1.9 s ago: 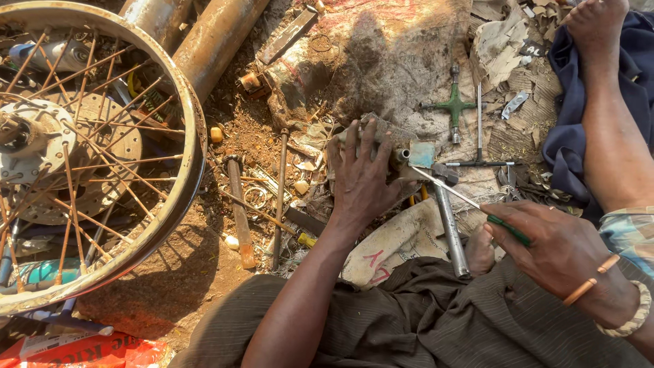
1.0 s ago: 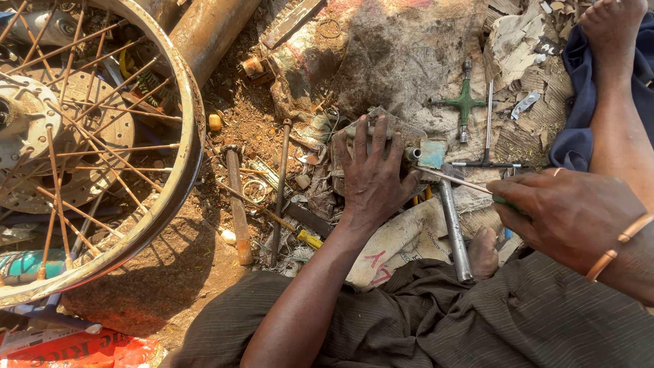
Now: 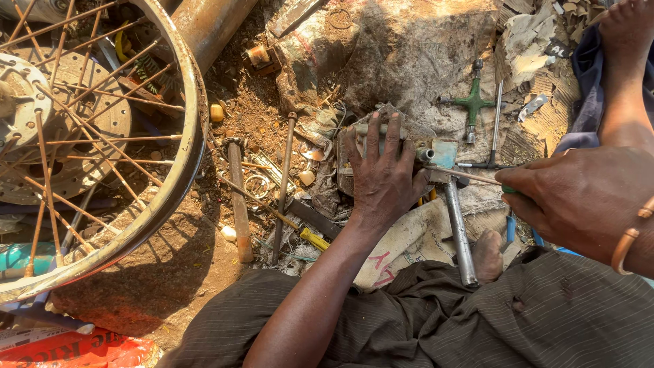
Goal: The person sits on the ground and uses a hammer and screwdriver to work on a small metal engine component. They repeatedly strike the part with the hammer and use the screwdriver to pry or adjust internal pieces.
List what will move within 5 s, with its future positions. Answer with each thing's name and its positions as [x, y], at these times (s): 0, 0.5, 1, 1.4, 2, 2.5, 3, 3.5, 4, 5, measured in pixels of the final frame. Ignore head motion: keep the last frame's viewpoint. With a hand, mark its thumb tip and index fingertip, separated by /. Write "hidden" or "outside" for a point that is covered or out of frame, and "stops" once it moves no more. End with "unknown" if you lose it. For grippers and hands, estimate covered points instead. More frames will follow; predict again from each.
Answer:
green-handled screwdriver: [495, 182] [490, 172] [507, 192] [505, 197] [509, 192] [498, 183] [480, 179] [495, 181] [508, 180] [507, 200]
right hand: [519, 195]/[509, 173] [496, 183]/[491, 163] [532, 219]/[523, 194] [529, 225]/[520, 200] [525, 210]/[523, 198] [515, 199]/[516, 185] [503, 189]/[507, 179] [511, 200]/[514, 188] [528, 207]/[524, 176] [538, 225]/[515, 199]

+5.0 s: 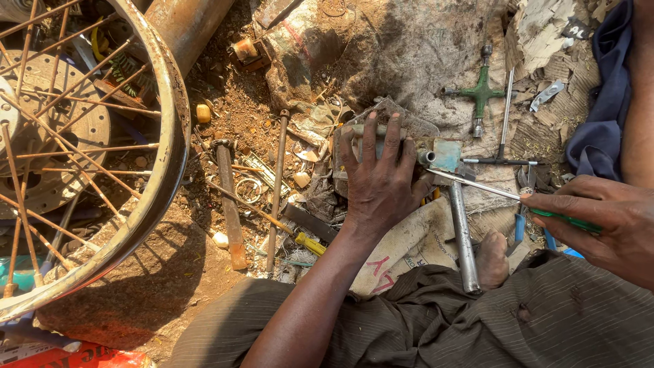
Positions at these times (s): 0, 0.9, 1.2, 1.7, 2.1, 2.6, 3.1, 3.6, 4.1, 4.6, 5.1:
green-handled screwdriver: [515, 198] [503, 192] [503, 192] [492, 199] [496, 201] [498, 185] [500, 180] [484, 173] [508, 170] [504, 167] [510, 199]
small metal engine component: [407, 158] [407, 158] [407, 158] [407, 158] [407, 158] [407, 158] [411, 160] [410, 155] [405, 158] [395, 145] [387, 155]
left hand: [434, 177]/[406, 145] [431, 178]/[407, 148] [425, 178]/[405, 146] [427, 175]/[403, 144] [435, 181]/[404, 143] [438, 177]/[407, 143] [392, 180]/[412, 125] [390, 174]/[408, 119] [428, 191]/[439, 132] [387, 188]/[382, 127] [366, 168]/[410, 119]
right hand: [549, 226]/[525, 197] [534, 226]/[507, 194] [544, 225]/[514, 191] [506, 217]/[497, 200] [531, 233]/[513, 201] [526, 221]/[519, 193] [513, 187]/[517, 177] [539, 200]/[511, 165] [635, 88]/[593, 116] [606, 151]/[549, 159] [534, 212]/[528, 198]

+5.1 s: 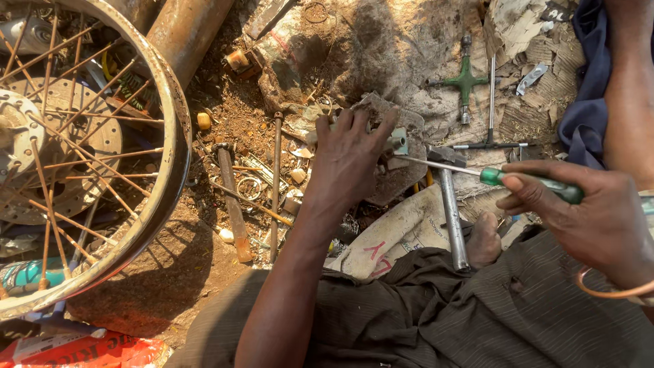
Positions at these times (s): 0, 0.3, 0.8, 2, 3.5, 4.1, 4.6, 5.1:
green-handled screwdriver: [490, 176] [471, 176] [513, 188] [473, 200] [468, 188] [472, 186] [471, 177] [459, 161]
small metal engine component: [374, 145] [350, 141] [380, 140] [373, 144] stops
left hand: [357, 159]/[393, 110] [357, 156]/[321, 109] [395, 120]/[395, 93] [377, 127]/[349, 115] [378, 132]/[353, 120] [379, 129]/[353, 115] [387, 136]/[362, 129] [383, 124]/[360, 99]
right hand: [512, 185]/[508, 174] [491, 191]/[487, 176] [535, 205]/[537, 192] [486, 224]/[489, 200] [470, 206]/[471, 188] [477, 206]/[476, 182] [492, 188]/[489, 188] [488, 186]/[470, 148]

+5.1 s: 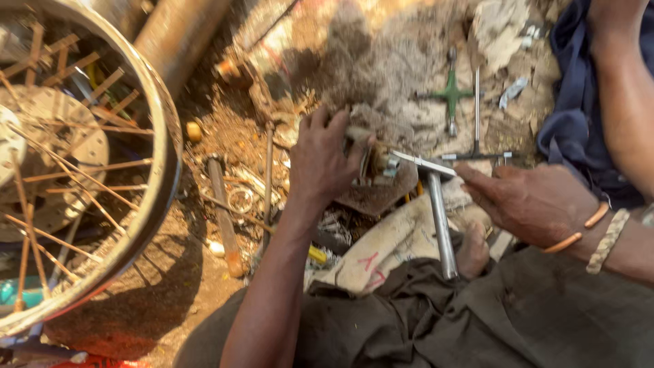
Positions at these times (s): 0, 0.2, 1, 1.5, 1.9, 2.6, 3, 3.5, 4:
green-handled screwdriver: [450, 172] [459, 188] [459, 190] [457, 193] [463, 182] [448, 165] [450, 174] [466, 172] [462, 167]
left hand: [375, 135]/[352, 111] [369, 139]/[346, 129] [372, 138]/[345, 127] [371, 140]/[345, 126] [372, 140]/[346, 124] [364, 136]/[340, 130] stops
right hand: [478, 196]/[460, 159] [464, 204]/[469, 188] [466, 199]/[464, 193] [464, 206]/[464, 197] [472, 187]/[468, 185] [466, 177]/[452, 156] [461, 179]/[456, 171] [468, 173]/[461, 178] [479, 177]/[483, 170]

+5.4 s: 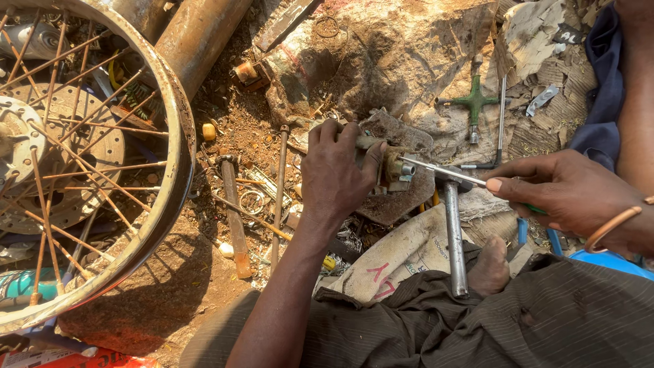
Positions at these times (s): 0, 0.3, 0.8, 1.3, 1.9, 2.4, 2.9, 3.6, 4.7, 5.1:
green-handled screwdriver: [478, 182] [475, 173] [474, 189] [482, 179] [483, 170] [499, 162] [498, 167] [490, 170] [502, 149] [502, 150]
small metal engine component: [377, 165] [378, 165] [378, 165] [379, 165] [380, 165] [378, 165] [379, 165] [377, 168] [403, 177] [404, 176]
left hand: [384, 148]/[356, 132] [381, 150]/[357, 135] [380, 148]/[355, 134] [380, 148]/[356, 136] [379, 147]/[354, 139] [379, 145]/[354, 135] [378, 150]/[363, 142] [347, 200]/[376, 154] [404, 168]/[417, 160] [402, 182]/[417, 161]
right hand: [493, 186]/[498, 190] [519, 195]/[493, 170] [480, 203]/[484, 194] [493, 192]/[493, 172] [503, 186]/[507, 166] [537, 173]/[552, 168] [514, 201]/[543, 150] [449, 170]/[472, 151] [452, 159]/[472, 123] [450, 160]/[461, 130]

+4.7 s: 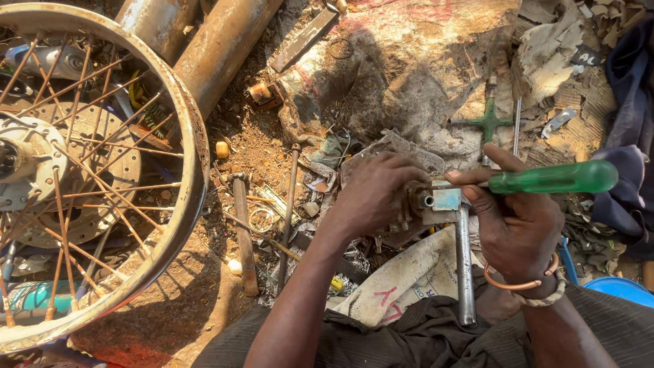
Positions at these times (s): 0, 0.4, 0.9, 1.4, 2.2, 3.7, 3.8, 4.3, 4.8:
green-handled screwdriver: [516, 182] [516, 183] [508, 199] [519, 188] [512, 202] [575, 201] [609, 216] [579, 320] outside
small metal engine component: [414, 201] [416, 201] [415, 202] [415, 201] [415, 202] [413, 198] [411, 195] [401, 210] [401, 210]
left hand: [415, 191]/[428, 183] [412, 204]/[428, 184] [406, 201]/[425, 185] [409, 203]/[424, 184] [408, 202]/[426, 185] [424, 180]/[429, 177] [421, 167]/[422, 165] outside outside
right hand: [464, 188]/[485, 154] [462, 189]/[474, 160] [450, 196]/[459, 182] [456, 194]/[466, 169] [448, 192]/[458, 179] [507, 198]/[515, 191] [538, 206]/[546, 202] [540, 333]/[536, 317] outside

